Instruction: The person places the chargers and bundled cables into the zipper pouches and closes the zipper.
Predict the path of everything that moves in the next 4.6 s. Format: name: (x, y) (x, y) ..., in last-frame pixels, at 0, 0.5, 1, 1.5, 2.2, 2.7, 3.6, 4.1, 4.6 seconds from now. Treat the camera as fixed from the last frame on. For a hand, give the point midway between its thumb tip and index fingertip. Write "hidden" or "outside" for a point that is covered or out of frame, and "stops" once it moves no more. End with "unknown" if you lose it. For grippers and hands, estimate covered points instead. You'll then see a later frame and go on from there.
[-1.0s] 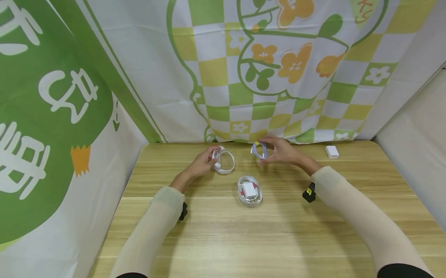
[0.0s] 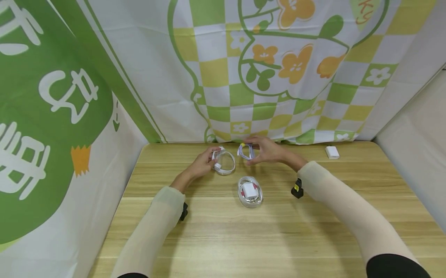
coiled lavender cable with yellow tie: (246, 152) (240, 154) (236, 156) (233, 158) (233, 160) stops
right hand: (240, 153) (234, 155) (229, 158) (227, 160) (227, 161) (226, 162) stops

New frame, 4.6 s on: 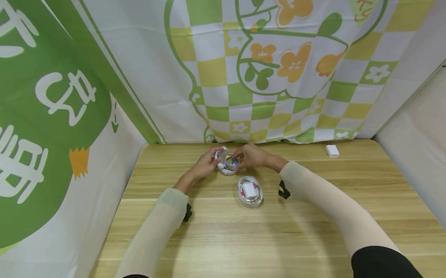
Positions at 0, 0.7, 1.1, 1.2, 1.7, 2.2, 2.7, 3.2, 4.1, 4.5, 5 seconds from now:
right hand: (228, 165) (227, 167) (227, 165) (227, 166) (226, 167) (225, 168) (225, 169) (225, 168) (225, 167) (231, 158) (241, 155)

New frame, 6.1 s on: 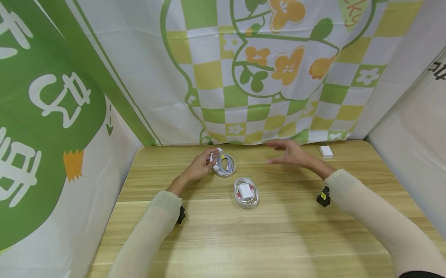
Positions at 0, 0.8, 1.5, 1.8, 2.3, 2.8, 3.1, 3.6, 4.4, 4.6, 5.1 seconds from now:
right hand: (260, 153) (278, 150) (291, 149) (296, 148) (307, 147) (313, 149) (313, 150) stops

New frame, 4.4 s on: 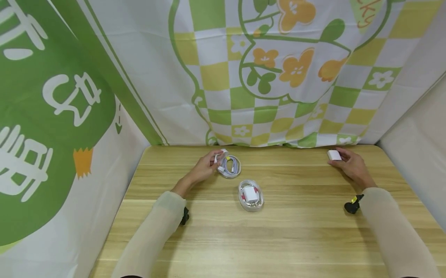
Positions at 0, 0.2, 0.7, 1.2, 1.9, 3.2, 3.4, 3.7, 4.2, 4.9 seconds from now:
white charger block: (334, 155) (334, 155) (333, 156) (326, 157) (314, 159) (291, 157) (288, 156) (285, 156) (281, 155) (271, 153)
right hand: (323, 154) (322, 155) (321, 157) (315, 157) (302, 159) (281, 157) (278, 157) (275, 157) (270, 156) (263, 154)

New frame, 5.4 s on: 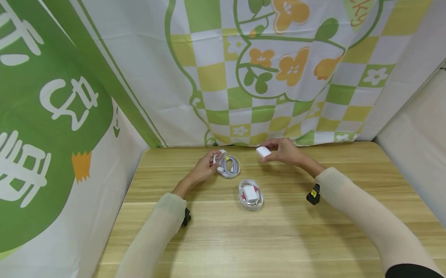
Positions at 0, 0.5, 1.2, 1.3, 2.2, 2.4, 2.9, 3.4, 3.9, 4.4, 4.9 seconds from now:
white charger block: (263, 152) (257, 153) (251, 155) (250, 155) (241, 159) (239, 159) (235, 162) (233, 163) (231, 164) stops
right hand: (254, 154) (249, 155) (243, 156) (242, 157) (234, 160) (232, 162) (227, 165) stops

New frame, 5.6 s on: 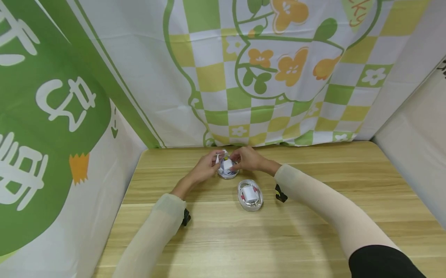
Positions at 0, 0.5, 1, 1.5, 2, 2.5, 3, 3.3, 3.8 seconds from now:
clear oval zipper pouch: (227, 166) (229, 166) (229, 166) (229, 166) (229, 166) (230, 167) (233, 167) (234, 167) (239, 166)
coiled lavender cable with yellow tie: (228, 168) (228, 168) (228, 168) (228, 168) (228, 168) (231, 168) (233, 168) (235, 168) (240, 167)
white charger block: (227, 164) (229, 165) (230, 166) (230, 166) (230, 166) (231, 166) (233, 165) (235, 164) (240, 163)
left hand: (217, 157) (221, 156) (221, 155) (223, 159) (223, 162) (222, 163) (224, 163) (225, 164) (228, 165)
right hand: (224, 165) (226, 164) (231, 156) (230, 155) (229, 162) (229, 162) (232, 163) (233, 160) (235, 155)

